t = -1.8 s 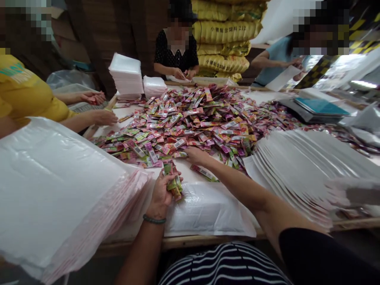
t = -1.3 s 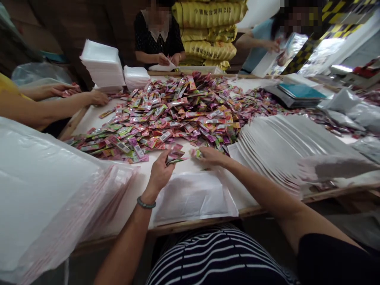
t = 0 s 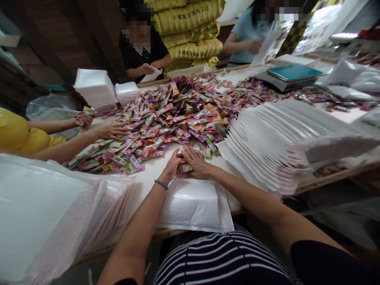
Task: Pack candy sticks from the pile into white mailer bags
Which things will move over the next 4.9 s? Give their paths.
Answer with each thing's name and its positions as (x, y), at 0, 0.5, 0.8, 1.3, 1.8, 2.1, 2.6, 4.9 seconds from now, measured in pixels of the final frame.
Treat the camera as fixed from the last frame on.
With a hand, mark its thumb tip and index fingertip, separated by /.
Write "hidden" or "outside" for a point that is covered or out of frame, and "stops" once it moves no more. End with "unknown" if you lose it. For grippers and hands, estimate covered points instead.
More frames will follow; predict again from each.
white bubble mailer bag: (196, 204) (185, 201) (173, 198) (166, 199) (166, 203) (164, 202) (194, 159) (207, 187)
bunch of candy sticks: (185, 164) (184, 162) (218, 158) (217, 189) (210, 196) (206, 202) (208, 175) hidden
left hand: (183, 162)/(181, 148) (226, 215)/(224, 209) (200, 203)/(201, 193) (197, 199)/(201, 176) (198, 201)/(205, 181) (192, 206)/(197, 185) (185, 174)/(183, 153) (181, 171)/(188, 177)
right hand: (183, 178)/(181, 152) (187, 168)/(185, 160) (215, 166)/(212, 162) (203, 192)/(194, 187) (194, 196)/(190, 192) (212, 207)/(200, 196) (216, 171)/(207, 163) (203, 177)/(219, 176)

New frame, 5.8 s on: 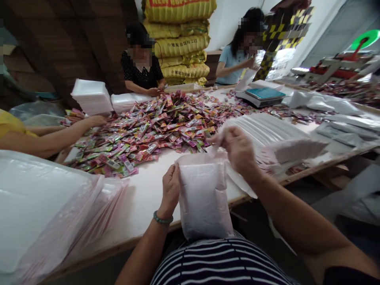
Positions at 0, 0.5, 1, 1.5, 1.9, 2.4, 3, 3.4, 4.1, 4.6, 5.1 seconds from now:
white bubble mailer bag: (204, 196) (197, 196) (201, 200) (204, 205) (205, 204) (202, 201) (310, 63) hidden hidden hidden hidden
bunch of candy sticks: hidden hidden hidden hidden hidden hidden hidden hidden (176, 174) (166, 177) (184, 186)
left hand: (180, 164)/(184, 167) (179, 168)/(177, 165) (179, 183)/(181, 181) (172, 201)/(182, 190) (175, 203)/(186, 190) (172, 208)/(183, 201) (174, 203)/(180, 197) (174, 207)/(181, 199) (163, 176)/(160, 169) (161, 190)/(163, 181) (175, 192)/(178, 191)
right hand: (228, 133)/(219, 140) (199, 175)/(198, 169) (203, 174)/(203, 174) (214, 185)/(208, 187) (212, 189)/(205, 178) (189, 182)/(194, 177) (291, 75)/(279, 90) (189, 144)/(189, 141) (189, 183)/(182, 182) (200, 180)/(198, 174) (199, 181)/(199, 181)

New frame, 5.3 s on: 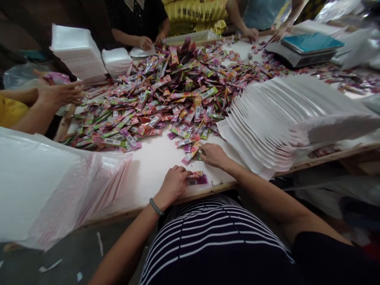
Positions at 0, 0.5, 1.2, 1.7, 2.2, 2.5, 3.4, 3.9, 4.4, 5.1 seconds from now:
bunch of candy sticks: (197, 178) (189, 183) (189, 183) (189, 183) (193, 178) (190, 180) (178, 185) (181, 185) (212, 146) (194, 161)
white bubble mailer bag: hidden hidden hidden hidden hidden hidden outside (0, 196) (148, 149) (160, 156)
left hand: (186, 179)/(191, 176) (187, 165)/(190, 164) (175, 143)/(183, 137) (188, 139)/(186, 138) (193, 181)/(191, 169) (189, 184)/(187, 165) (166, 190)/(168, 174) (35, 216)/(46, 189) (175, 165)/(178, 161) (183, 155)/(184, 159)
right hand: (201, 153)/(202, 152) (215, 161)/(211, 161) (192, 153)/(187, 154) (188, 162)/(186, 164) (180, 144)/(179, 147) (186, 177)/(182, 170) (187, 181)/(177, 169) (193, 180)/(179, 175) (208, 153)/(206, 148) (195, 165)/(188, 161)

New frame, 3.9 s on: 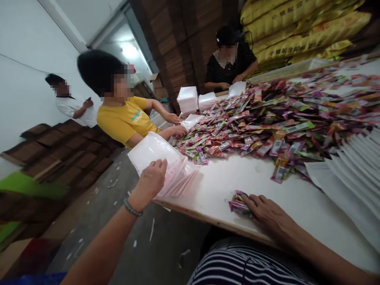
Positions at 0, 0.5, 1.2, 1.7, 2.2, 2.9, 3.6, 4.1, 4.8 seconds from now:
bunch of candy sticks: (241, 204) (294, 179) (263, 186) (258, 175) (247, 151) (216, 140) hidden hidden hidden
white bubble mailer bag: (156, 158) (219, 160) (226, 170) (230, 168) (233, 168) (241, 167) (245, 209) (243, 206) (243, 206)
bunch of candy sticks: hidden hidden hidden hidden hidden hidden hidden (244, 164) (235, 164)
left hand: (161, 173)/(166, 162) (240, 183)/(244, 181) (250, 178)/(250, 183) (257, 184)/(257, 191) unknown
right hand: (257, 211)/(240, 196) (286, 188)/(284, 182) (263, 195)/(254, 187) (254, 197)/(253, 191) (270, 172)/(260, 164) (237, 142)/(231, 147) (271, 135)/(272, 135) (266, 178)/(254, 171) (278, 182)/(276, 183)

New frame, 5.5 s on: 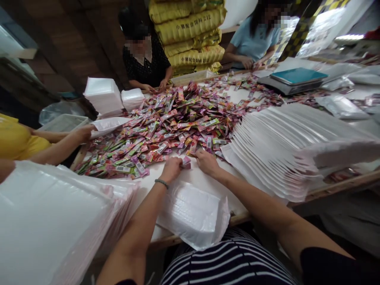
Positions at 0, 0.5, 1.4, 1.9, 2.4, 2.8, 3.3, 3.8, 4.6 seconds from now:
bunch of candy sticks: (185, 162) (199, 172) (200, 169) (184, 161) (162, 175) (162, 177) (162, 175) (164, 177) (165, 178)
left hand: (182, 167)/(183, 167) (191, 171)/(194, 158) (191, 171)/(195, 165) (177, 168)/(179, 164) (166, 179)/(163, 179) (164, 182)/(162, 177) (163, 183)/(160, 175) (161, 184)/(159, 175) (162, 186)/(159, 175)
right hand: (198, 157)/(196, 157) (194, 155)/(192, 157) (201, 155)/(198, 153) (210, 156)/(209, 157) (200, 163)/(195, 162) (203, 164)/(201, 164) (195, 159)/(197, 156) (192, 135)/(189, 135) (207, 135)/(211, 137)

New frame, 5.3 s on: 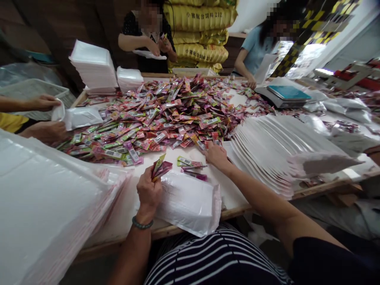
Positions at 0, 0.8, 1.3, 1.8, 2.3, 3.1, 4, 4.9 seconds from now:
white bubble mailer bag: (187, 203) (187, 203) (187, 203) (174, 195) (163, 193) (156, 195) (201, 160) (215, 179)
bunch of candy sticks: (160, 169) (193, 174) (193, 166) (198, 178) (203, 193) (200, 197) (203, 151) (229, 171)
left hand: (156, 177)/(154, 166) (185, 177)/(190, 178) (200, 175)/(196, 163) (199, 196)/(200, 192) (195, 180)/(195, 183) (185, 201)/(190, 182) (190, 157)/(190, 138) (219, 204)/(211, 170)
right hand: (205, 150)/(207, 149) (196, 164)/(187, 159) (190, 172)/(185, 161) unknown

